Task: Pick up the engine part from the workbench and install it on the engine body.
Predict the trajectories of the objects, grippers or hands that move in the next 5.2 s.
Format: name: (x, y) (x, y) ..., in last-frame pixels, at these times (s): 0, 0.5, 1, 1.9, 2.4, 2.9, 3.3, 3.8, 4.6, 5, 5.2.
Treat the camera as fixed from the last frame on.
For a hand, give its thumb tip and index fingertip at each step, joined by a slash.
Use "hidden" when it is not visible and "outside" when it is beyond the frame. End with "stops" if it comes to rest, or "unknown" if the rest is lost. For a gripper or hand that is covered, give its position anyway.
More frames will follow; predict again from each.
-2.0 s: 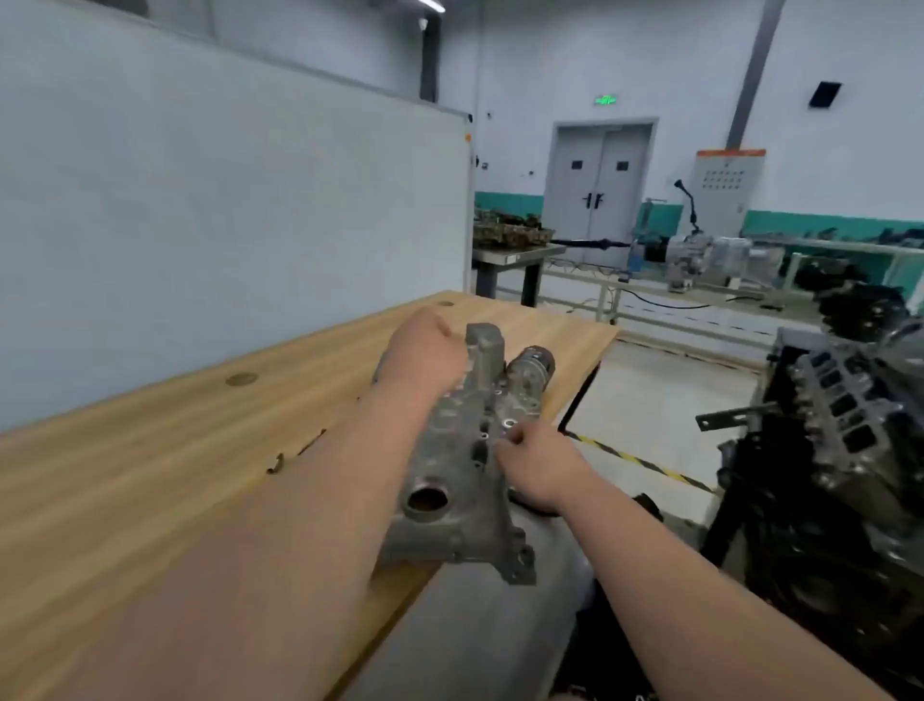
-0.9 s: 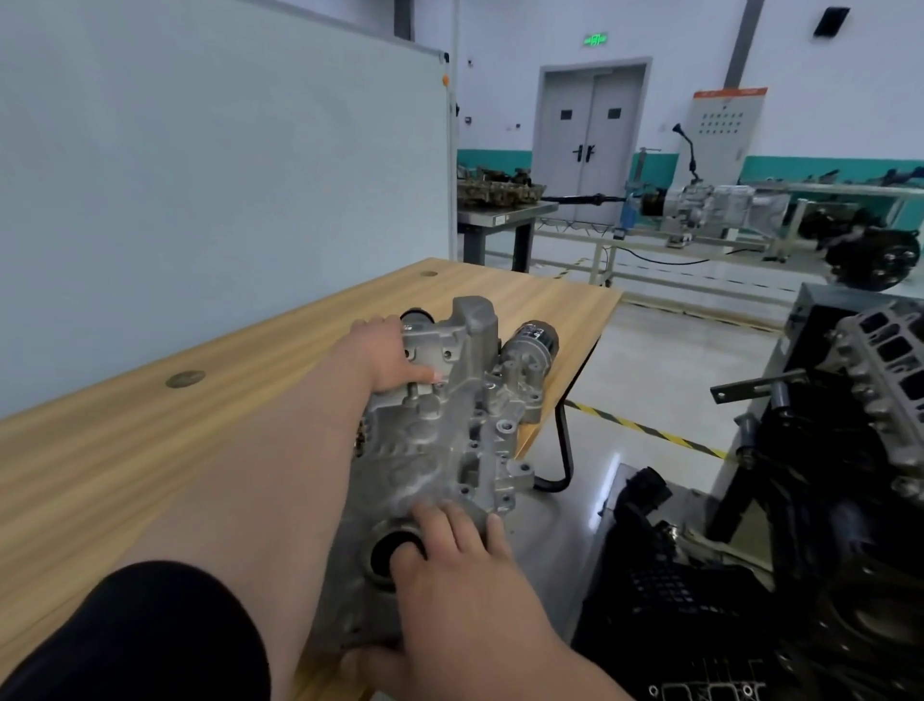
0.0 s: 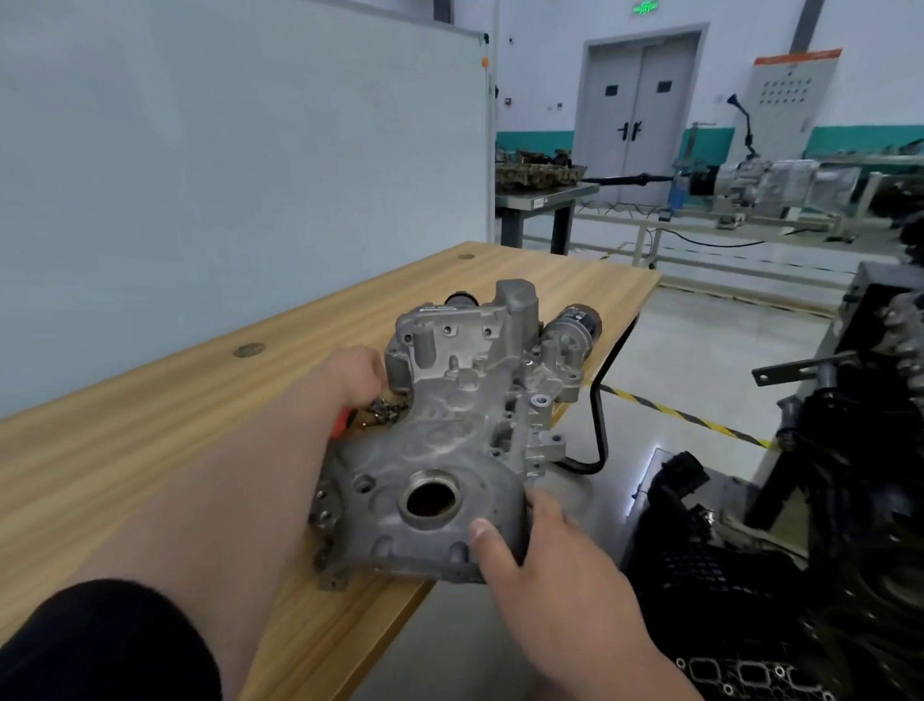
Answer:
gray metal engine timing cover with oil filter: (455, 416) (457, 411) (456, 409) (476, 399) (517, 385) (502, 338) (447, 268) hidden hidden outside outside
left hand: (374, 374)/(375, 379) (374, 386)/(377, 395) (382, 386)/(368, 396) (505, 273)/(466, 274) (548, 302)/(533, 302) (556, 213)/(502, 206) (571, 38)/(493, 70) unknown
right hand: (473, 510)/(512, 486) (479, 502)/(517, 473) (479, 504)/(514, 475) (429, 479)/(480, 427) unknown

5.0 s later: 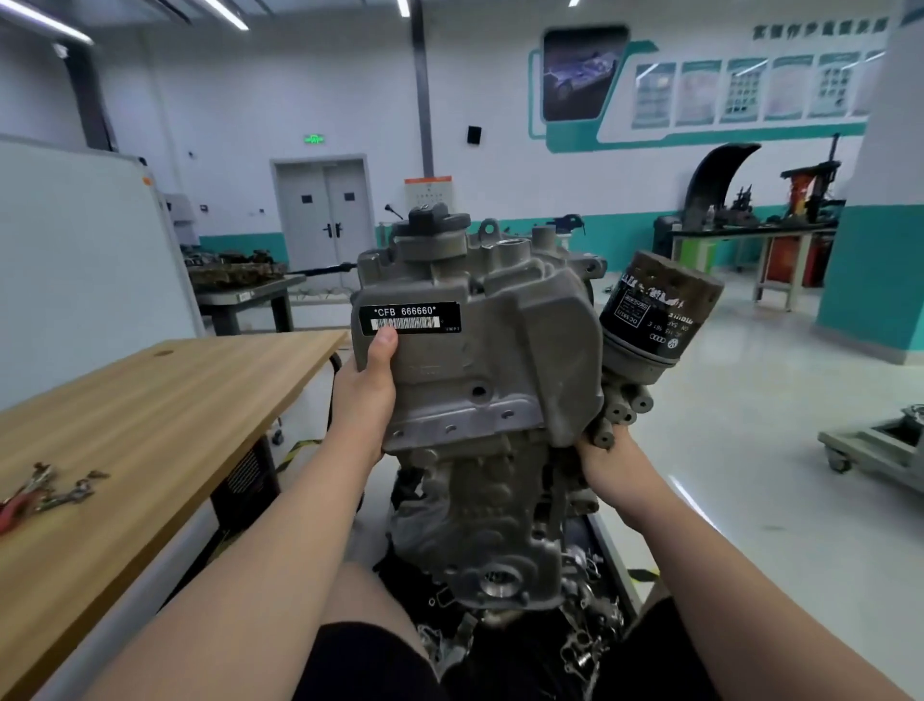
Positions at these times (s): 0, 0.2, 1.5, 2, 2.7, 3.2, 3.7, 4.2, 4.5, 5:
gray metal engine timing cover with oil filter: (487, 408) (478, 419) (501, 428) (514, 433) (525, 435) (529, 446) (627, 411) (570, 420) (561, 426) (529, 430)
left hand: (382, 322)/(399, 345) (393, 351)/(393, 360) (433, 366)/(424, 368) (436, 370)/(429, 373) (449, 367)/(446, 371) (447, 367)/(447, 366) (529, 354)/(522, 338) (498, 364)/(491, 353) (493, 364)/(482, 355) (472, 369)/(462, 352)
right hand: (557, 410)/(556, 419) (556, 441)/(556, 450) (569, 462)/(571, 474) (597, 464)/(604, 480) (604, 471)/(607, 481) (616, 488)/(612, 498) (730, 445)/(734, 448) (667, 444)/(678, 460) (661, 458)/(667, 471) (602, 463)/(604, 472)

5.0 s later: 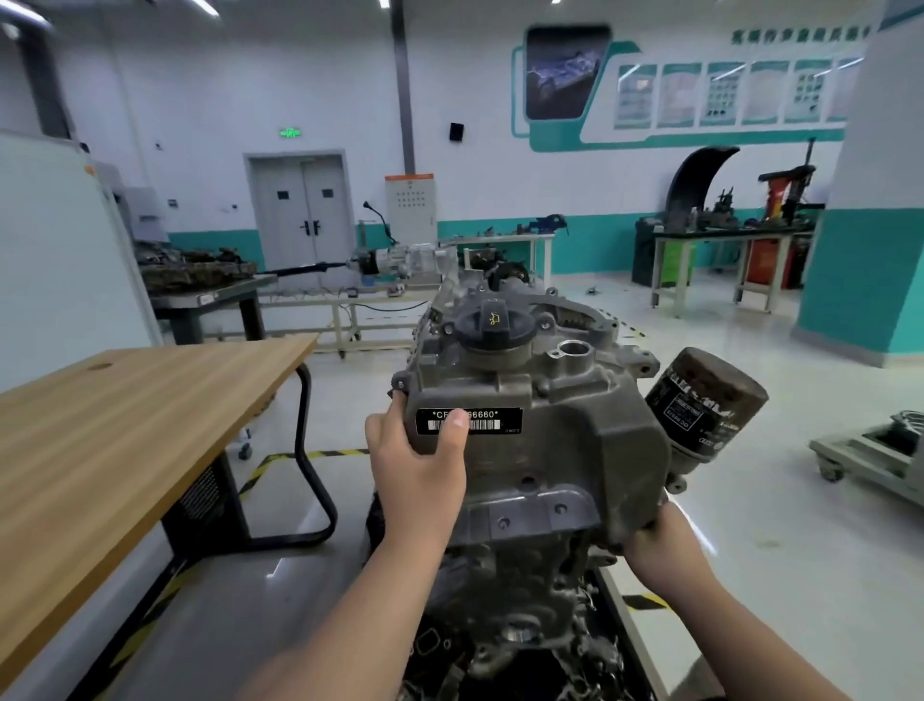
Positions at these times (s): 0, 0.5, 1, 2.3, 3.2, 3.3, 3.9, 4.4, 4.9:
gray metal engine timing cover with oil filter: (527, 484) (509, 467) (502, 452) (505, 459) (518, 454) (531, 449) (529, 431) stops
left hand: (455, 415)/(442, 387) (426, 402)/(419, 376) (431, 383)/(418, 367) (480, 526)/(509, 551) (471, 514)/(498, 558) (468, 508)/(509, 550) (474, 507)/(495, 545) (458, 519)/(488, 540) (455, 519)/(493, 580)
right hand: (614, 515)/(618, 530) (591, 491)/(599, 510) (591, 485)/(595, 497) (574, 488)/(570, 513) (559, 385)/(593, 330) (578, 380)/(603, 329) (572, 354)/(588, 309) (572, 348)/(587, 308) (579, 349)/(595, 308)

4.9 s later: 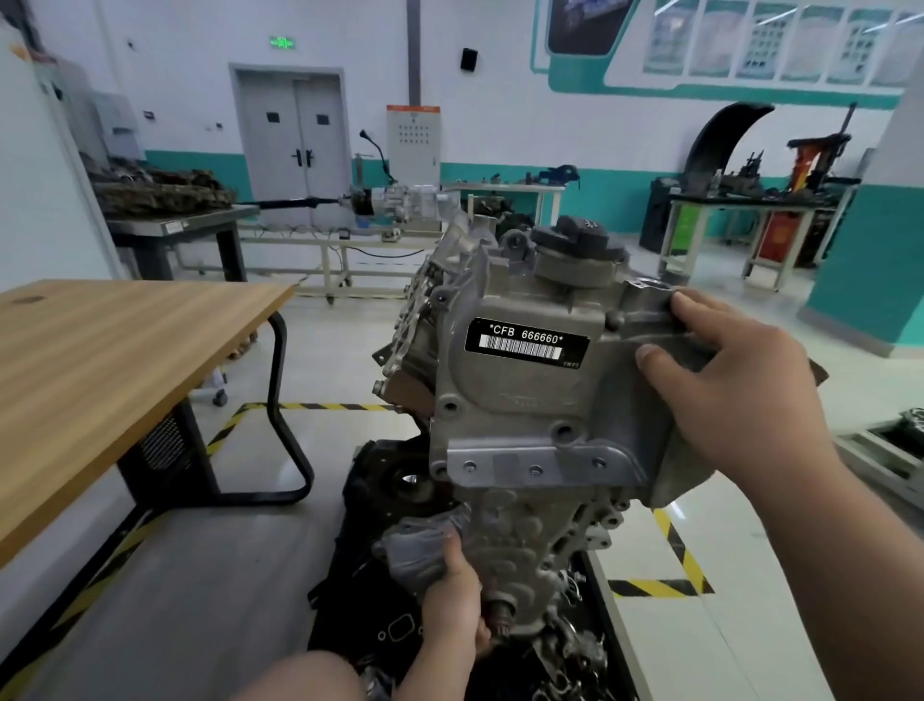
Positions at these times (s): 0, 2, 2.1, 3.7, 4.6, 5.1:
gray metal engine timing cover with oil filter: (556, 438) (486, 453) (489, 450) (534, 442) stops
small metal bolt: hidden hidden hidden (547, 579) (549, 607) (544, 605)
left hand: (442, 527)/(483, 603) (432, 534)/(482, 591) (432, 526)/(482, 582) (454, 538)/(493, 609) (448, 521)/(488, 583) (452, 522)/(491, 581)

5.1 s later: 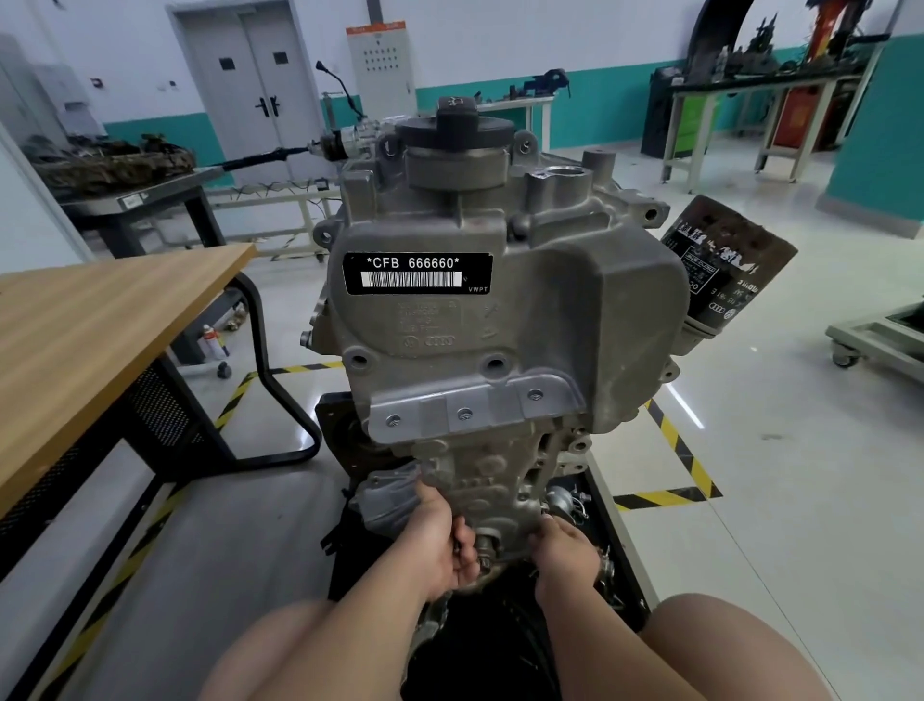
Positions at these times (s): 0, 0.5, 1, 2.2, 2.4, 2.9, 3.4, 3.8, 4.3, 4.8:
right hand: (536, 523)/(534, 521) (549, 514)/(532, 532) (537, 512)/(532, 538) (539, 515)/(532, 531) (546, 514)/(533, 539) (538, 519)/(531, 533) (539, 519)/(531, 530) (559, 511)/(541, 531) (748, 199)/(798, 192) (719, 220)/(756, 212)

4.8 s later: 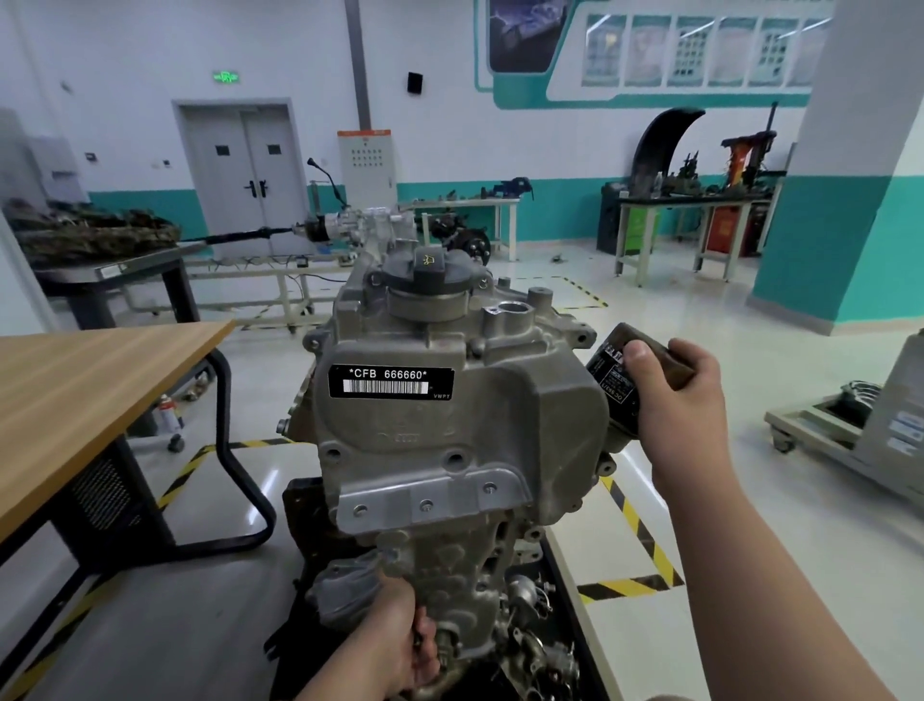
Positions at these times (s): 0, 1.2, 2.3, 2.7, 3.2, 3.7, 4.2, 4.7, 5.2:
gray metal engine timing cover with oil filter: (453, 467) (457, 461) (462, 462) (463, 459) (465, 458) (466, 458) (469, 452) stops
left hand: (382, 558)/(426, 611) (410, 556)/(449, 577) (413, 556)/(447, 596) (409, 550)/(449, 590) stops
right hand: (633, 344)/(664, 336) (655, 342)/(684, 332) (499, 619)/(487, 635) (495, 619)/(492, 637) (501, 605)/(494, 634) (509, 600)/(495, 634) (500, 606)/(495, 633) (501, 602)/(491, 625) (497, 603)/(502, 635)

